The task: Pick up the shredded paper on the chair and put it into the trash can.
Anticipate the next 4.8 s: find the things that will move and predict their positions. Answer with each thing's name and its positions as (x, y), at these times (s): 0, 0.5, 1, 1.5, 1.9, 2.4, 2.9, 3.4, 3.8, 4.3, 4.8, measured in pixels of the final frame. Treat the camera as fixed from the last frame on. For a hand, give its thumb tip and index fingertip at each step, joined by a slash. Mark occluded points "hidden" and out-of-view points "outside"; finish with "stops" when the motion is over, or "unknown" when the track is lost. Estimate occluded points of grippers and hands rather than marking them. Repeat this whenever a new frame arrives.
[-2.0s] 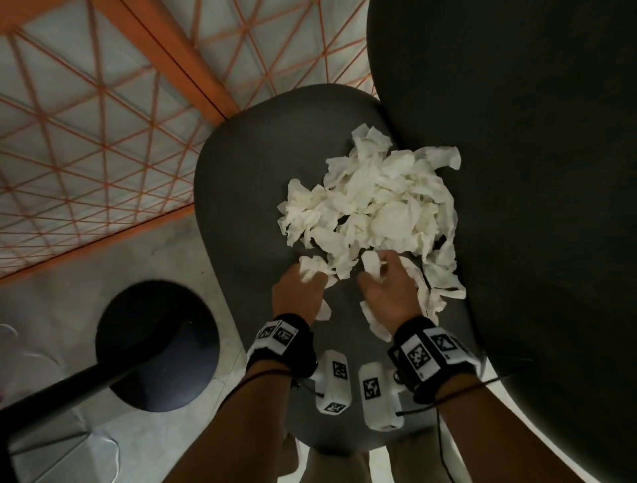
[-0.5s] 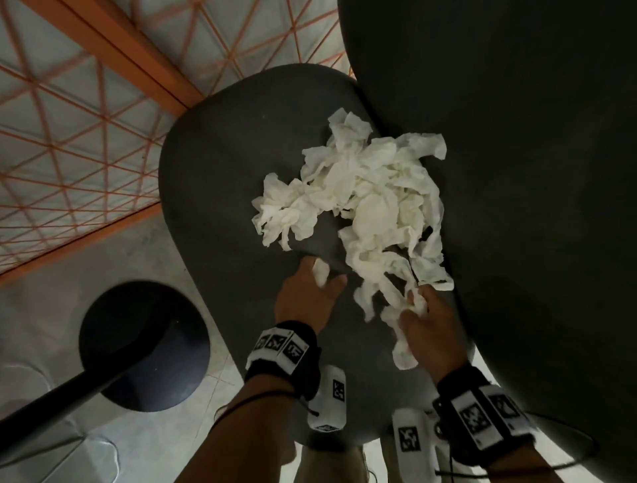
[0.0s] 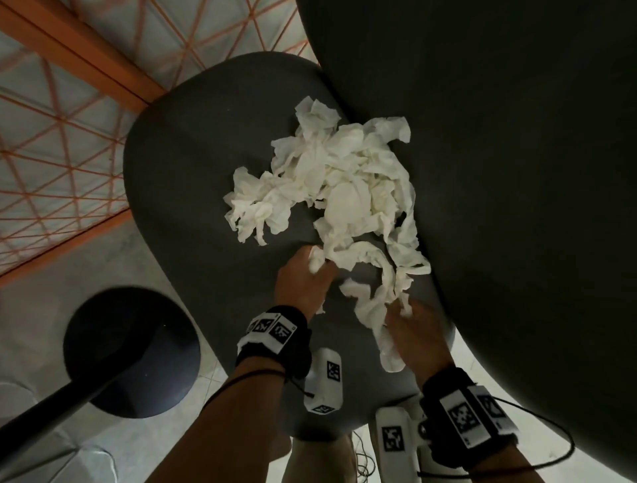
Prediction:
handful of white paper shreds: (317, 261) (317, 255) (265, 310) (350, 306) (308, 309) (252, 271) (252, 246) (270, 292) (233, 204) (239, 273) (252, 214)
handful of white paper shreds: (390, 321) (402, 287) (381, 266) (442, 315) (389, 289) (394, 284) (394, 295) (390, 284) (366, 268) (300, 258) (347, 319)
left hand: (334, 262)/(328, 259) (332, 245)/(326, 265) (269, 302)/(269, 300) (347, 309)/(340, 298) (308, 305)/(301, 312) (266, 266)/(260, 266) (260, 239)/(259, 247) (256, 292)/(266, 278) (242, 205)/(225, 191) (233, 263)/(232, 270) (262, 202)/(252, 193)
right hand: (383, 306)/(380, 319) (384, 275)/(390, 273) (366, 262)/(370, 261) (439, 302)/(432, 291) (378, 287)/(385, 274) (375, 287)/(389, 275) (381, 294)/(385, 288) (373, 252)/(383, 264) (351, 248)/(350, 240) (266, 206)/(281, 214) (334, 275)/(331, 308)

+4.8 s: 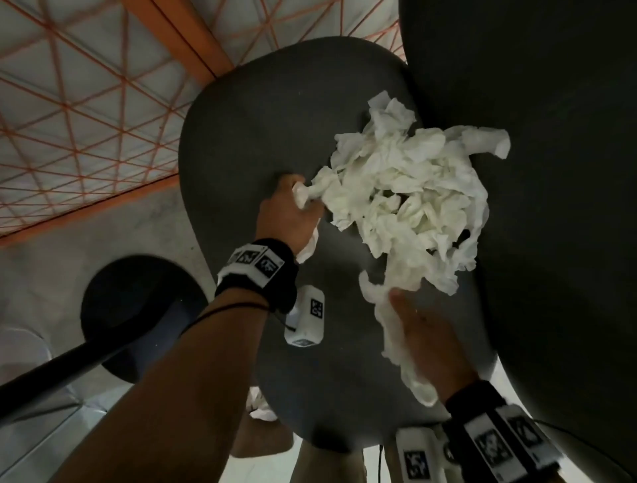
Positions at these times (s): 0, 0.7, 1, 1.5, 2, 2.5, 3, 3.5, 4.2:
handful of white paper shreds: (306, 209) (288, 363) (297, 402) (334, 450) outside outside (241, 455) (243, 464) hidden
handful of white paper shreds: (398, 339) (418, 371) (419, 363) (395, 374) (353, 475) outside (261, 446) (243, 458) hidden
left hand: (319, 198)/(308, 188) (280, 330)/(295, 332) (274, 334)/(287, 367) (313, 421)/(327, 414) (314, 471)/outside outside (252, 464)/(227, 447) (249, 482)/(230, 462) outside/(321, 481)
right hand: (389, 289)/(381, 323) (413, 344)/(406, 340) (400, 341)/(404, 346) (380, 344)/(368, 359) (348, 471)/(339, 466) outside (238, 458)/(237, 424) (228, 467)/(233, 436) outside

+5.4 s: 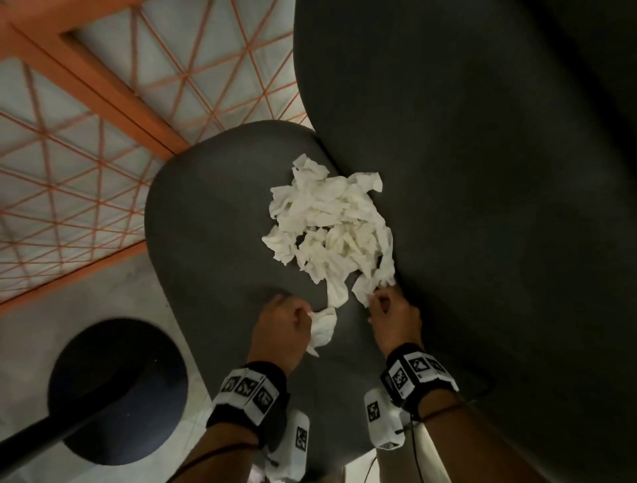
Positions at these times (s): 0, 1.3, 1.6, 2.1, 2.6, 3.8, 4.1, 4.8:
bunch of white paper strips: (320, 327) (326, 181) (293, 199) (272, 190) (307, 162) (297, 238) (273, 283) (330, 281)
bunch of white paper strips: (368, 291) (401, 300) (375, 228) (361, 219) (373, 245) (364, 321) (365, 326) (341, 327)
left hand: (302, 310)/(308, 311) (346, 187)/(331, 174) (309, 194)/(308, 191) (281, 187)/(281, 179) (313, 158)/(306, 152) (308, 227)/(302, 220) (272, 269)/(267, 269) (332, 287)/(337, 245)
right hand: (372, 296)/(370, 300) (376, 293)/(392, 305) (376, 230)/(367, 224) (357, 216)/(359, 197) (356, 248)/(367, 233) (361, 308)/(373, 301) (388, 296)/(377, 306) (333, 294)/(341, 293)

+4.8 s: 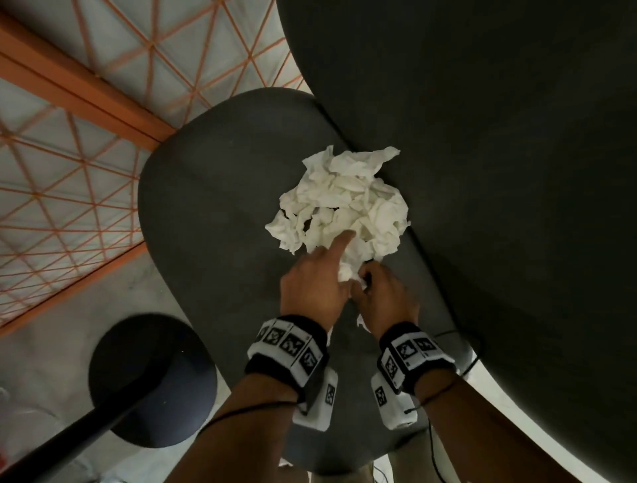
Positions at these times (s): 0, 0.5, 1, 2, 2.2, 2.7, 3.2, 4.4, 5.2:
bunch of white paper strips: (346, 271) (300, 310) (330, 318) (314, 327) (318, 307) (391, 266) (320, 322) (311, 296) (282, 340)
bunch of white paper strips: (362, 319) (386, 301) (400, 314) (402, 316) (401, 314) (420, 346) (392, 323) (348, 302) (306, 275)
left hand: (348, 277)/(351, 229) (295, 284)/(289, 294) (339, 269)/(323, 259) (305, 292)/(306, 297) (311, 277)/(308, 276) (403, 264)/(398, 244) (314, 310)/(315, 296) (312, 253)/(303, 253) (271, 315)/(259, 319)
right hand: (350, 283)/(360, 280) (404, 311)/(393, 301) (412, 296)/(406, 287) (402, 290)/(420, 305) (404, 295)/(427, 314) (424, 327)/(439, 332) (406, 300)/(405, 296) (337, 255)/(341, 254) (296, 241)/(307, 247)

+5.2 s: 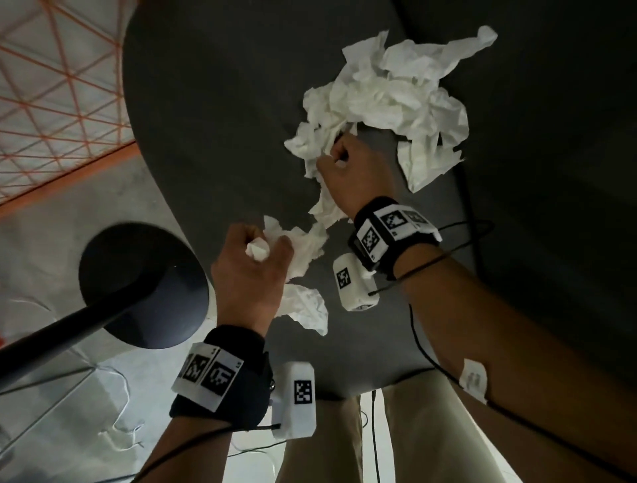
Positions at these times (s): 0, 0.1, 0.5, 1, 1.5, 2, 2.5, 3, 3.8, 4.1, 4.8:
bunch of white paper strips: (292, 267) (286, 256) (316, 203) (314, 283) (312, 299) (328, 340) (288, 320) (269, 460) outside (249, 440) (241, 393)
bunch of white paper strips: (326, 199) (334, 197) (429, 258) (372, 215) (404, 236) (394, 280) (360, 368) (322, 442) (288, 423) (281, 419) (248, 391)
left hand: (283, 238)/(267, 241) (276, 239)/(263, 233) (317, 148)/(306, 134) (307, 243)/(303, 238) (286, 253)/(296, 254) (343, 325)/(333, 297) (267, 310)/(268, 298) (277, 444)/(262, 435) (254, 466)/outside (257, 433)/(255, 424) (259, 404)/(230, 392)
right hand: (321, 156)/(332, 166) (336, 165)/(351, 178) (438, 253)/(448, 249) (383, 208)/(362, 183) (391, 243)/(402, 219) (393, 274)/(391, 270) (341, 350)/(325, 328) (283, 434)/(269, 442) (290, 440)/(298, 453) (262, 415)/(261, 408) (254, 407)/(237, 381)

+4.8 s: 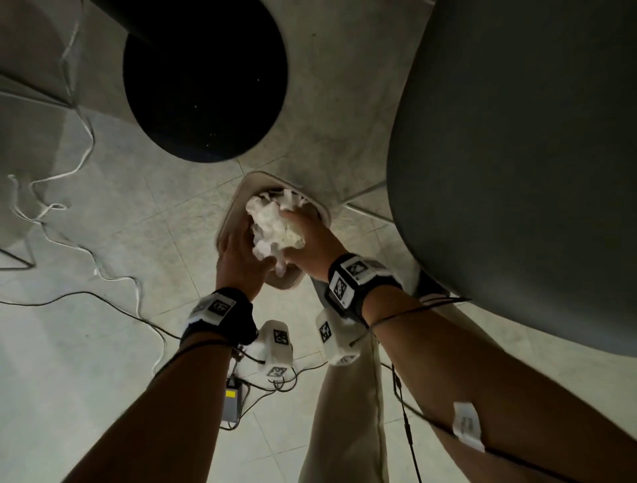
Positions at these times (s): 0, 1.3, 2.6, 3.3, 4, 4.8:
left hand: (278, 258)/(253, 221) outside outside outside outside outside
right hand: (280, 252)/(279, 212) outside outside outside outside outside

